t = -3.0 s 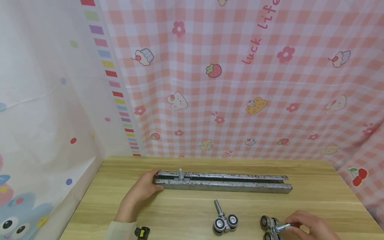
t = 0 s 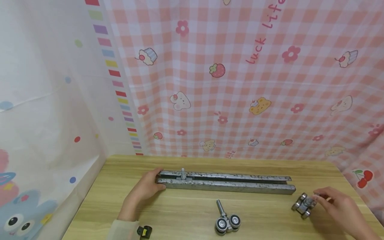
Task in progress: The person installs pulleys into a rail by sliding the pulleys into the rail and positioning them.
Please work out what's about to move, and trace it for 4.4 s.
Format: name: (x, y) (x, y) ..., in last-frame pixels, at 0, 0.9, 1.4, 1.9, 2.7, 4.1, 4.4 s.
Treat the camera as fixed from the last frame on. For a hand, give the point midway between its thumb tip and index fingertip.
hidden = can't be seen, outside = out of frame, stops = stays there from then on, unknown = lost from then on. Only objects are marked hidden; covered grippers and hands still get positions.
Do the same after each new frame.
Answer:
four-wheel metal pulley with bolt: (304, 205) (309, 197) (311, 193) (309, 190) (302, 186) (296, 184) (294, 184)
right hand: (307, 191) (312, 183) (312, 179) (310, 176) (304, 173) (295, 172) (292, 173)

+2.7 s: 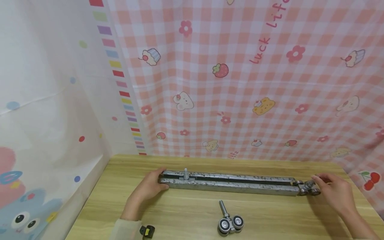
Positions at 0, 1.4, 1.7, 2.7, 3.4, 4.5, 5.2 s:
four-wheel metal pulley with bolt: (307, 188) (300, 186) (298, 185) (288, 183) (282, 183) (268, 181) (259, 181)
right hand: (308, 174) (299, 173) (296, 174) (285, 173) (278, 173) (265, 173) (255, 173)

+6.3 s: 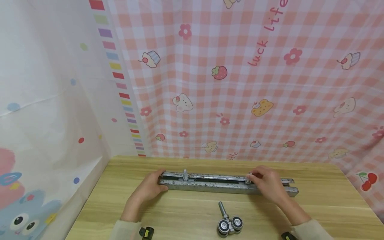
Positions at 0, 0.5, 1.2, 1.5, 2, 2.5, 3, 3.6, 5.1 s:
four-wheel metal pulley with bolt: (247, 181) (242, 181) (238, 181) (236, 181) (233, 180) (231, 180) (229, 180) (228, 180) (226, 180)
right hand: (244, 173) (238, 173) (234, 173) (232, 172) (229, 172) (227, 173) (225, 172) (224, 173) (222, 172)

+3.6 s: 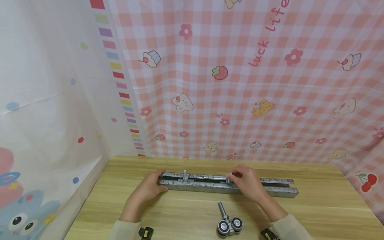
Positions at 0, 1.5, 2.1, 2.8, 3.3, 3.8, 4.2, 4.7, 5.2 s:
right hand: (224, 173) (222, 173) (224, 171) (220, 191) (215, 202) (213, 203) (213, 203) (214, 201) (219, 205)

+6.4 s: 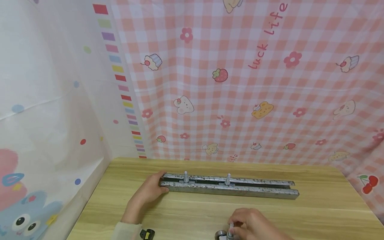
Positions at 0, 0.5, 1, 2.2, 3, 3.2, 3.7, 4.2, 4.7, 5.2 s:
four-wheel metal pulley with bolt: (229, 235) (229, 234) (236, 232) (259, 224) (273, 218) (276, 217) (286, 215) (294, 211) (301, 207) (309, 202)
right hand: (226, 226) (229, 225) (236, 221) (258, 212) (273, 207) (277, 206) (288, 204) (294, 199) (302, 195) (310, 189)

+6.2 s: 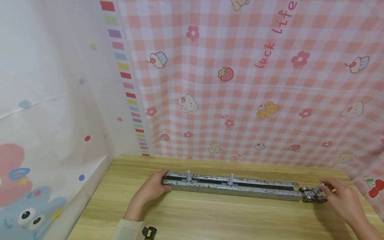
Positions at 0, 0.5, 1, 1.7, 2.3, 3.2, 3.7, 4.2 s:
four-wheel metal pulley with bolt: (313, 195) (309, 193) (307, 192) (305, 191) (300, 189) (294, 188) (289, 187) (284, 186)
right hand: (314, 179) (311, 179) (308, 178) (305, 178) (298, 178) (291, 177) (286, 177) (281, 177)

